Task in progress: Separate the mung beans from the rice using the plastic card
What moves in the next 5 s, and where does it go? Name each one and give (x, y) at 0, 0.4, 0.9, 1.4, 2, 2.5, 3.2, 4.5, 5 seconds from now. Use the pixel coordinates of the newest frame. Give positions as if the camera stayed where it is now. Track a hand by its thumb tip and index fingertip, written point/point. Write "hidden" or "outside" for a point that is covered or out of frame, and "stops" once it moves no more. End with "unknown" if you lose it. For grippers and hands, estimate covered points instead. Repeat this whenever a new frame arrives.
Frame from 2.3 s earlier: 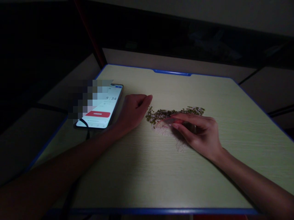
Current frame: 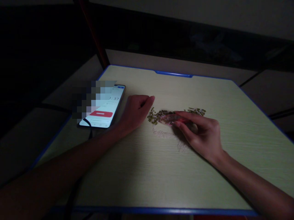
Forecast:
translucent pink plastic card: (168, 120) (167, 123) (164, 124) (166, 122) (164, 121) (162, 126) (162, 122) (159, 119) (158, 122)
right hand: (178, 123)/(174, 114) (176, 125)/(170, 118) (173, 126)/(166, 120) (175, 125)/(169, 118) (172, 126)/(167, 119) (171, 128)/(165, 122) (170, 126)/(165, 119) (168, 124)/(160, 117) (169, 126)/(157, 118)

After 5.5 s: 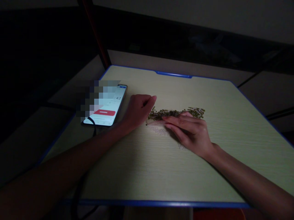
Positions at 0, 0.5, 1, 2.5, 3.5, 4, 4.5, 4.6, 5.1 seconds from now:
translucent pink plastic card: (158, 123) (154, 130) (164, 153) (166, 137) (166, 190) (208, 146) (174, 157) (167, 160) (160, 181)
small batch of white rice grains: (162, 132) (159, 134) (164, 154) (168, 157) (165, 189) (171, 179) (171, 179) (171, 179) (166, 198)
right hand: (169, 127)/(159, 120) (171, 135)/(159, 134) (182, 156)/(173, 157) (178, 142)/(171, 132) (188, 200)/(170, 197) (218, 154)/(214, 140) (183, 165)/(176, 147) (177, 168)/(168, 149) (169, 181)/(155, 164)

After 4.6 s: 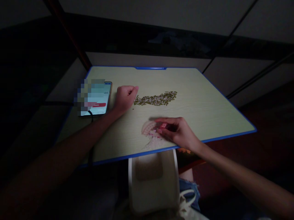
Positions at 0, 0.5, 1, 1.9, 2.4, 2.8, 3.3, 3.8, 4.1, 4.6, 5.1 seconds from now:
translucent pink plastic card: (151, 130) (147, 142) (152, 132) (144, 149) (167, 128) (184, 92) (134, 90) (135, 108) (146, 110) (179, 81) (176, 89)
pile of mixed mung beans and rice: (156, 99) (156, 99) (156, 99) (156, 99) (156, 99) (156, 99) (156, 99) (164, 95) (158, 101) (155, 103) (155, 103)
small batch of white rice grains: (155, 141) (153, 152) (152, 153) (147, 163) (147, 169) hidden hidden hidden hidden hidden hidden
left hand: (137, 88)/(132, 99) (137, 88)/(132, 99) (137, 88)/(132, 99) (137, 88)/(133, 99) (137, 88)/(132, 99) (133, 87)/(130, 97) (116, 80)/(119, 91) (119, 81)/(121, 92) (120, 81)/(122, 92) (121, 81)/(122, 92) (124, 83)/(124, 93)
right hand: (158, 132)/(152, 123) (153, 139)/(143, 133) (161, 134)/(153, 126) (150, 146)/(140, 139) (176, 131)/(171, 123) (188, 94)/(189, 95) (142, 88)/(135, 90) (145, 103)/(136, 109) (150, 103)/(148, 112) (186, 83)/(183, 82) (182, 89)/(177, 90)

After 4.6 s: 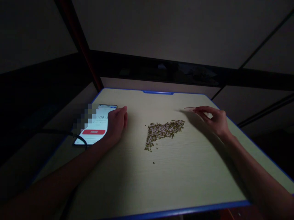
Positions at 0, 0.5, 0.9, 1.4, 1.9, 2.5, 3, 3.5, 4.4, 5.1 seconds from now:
translucent pink plastic card: (189, 109) (185, 117) (187, 120) (191, 119) (194, 126) (180, 127) (161, 136) (149, 148) (196, 127) (197, 129)
right hand: (197, 112)/(193, 110) (193, 119)/(187, 118) (193, 123)/(188, 124) (202, 120)/(197, 115) (200, 126)/(195, 123) (185, 128)/(179, 125) (166, 134)/(159, 134) (162, 147)/(152, 149) (202, 127)/(200, 120) (201, 128)/(199, 122)

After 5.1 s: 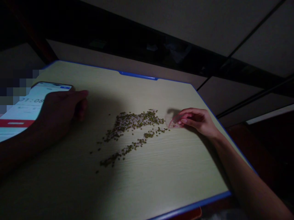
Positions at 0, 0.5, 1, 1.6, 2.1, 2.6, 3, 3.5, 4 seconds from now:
translucent pink plastic card: (175, 123) (175, 124) (172, 122) (171, 125) (169, 126) (168, 125) (166, 122) (167, 126) (167, 130)
right hand: (180, 122)/(178, 115) (180, 123)/(178, 116) (178, 121)/(177, 115) (177, 124)/(175, 117) (175, 125)/(173, 117) (174, 123)/(172, 116) (172, 122)/(171, 114) (173, 125)/(170, 118) (173, 128)/(170, 122)

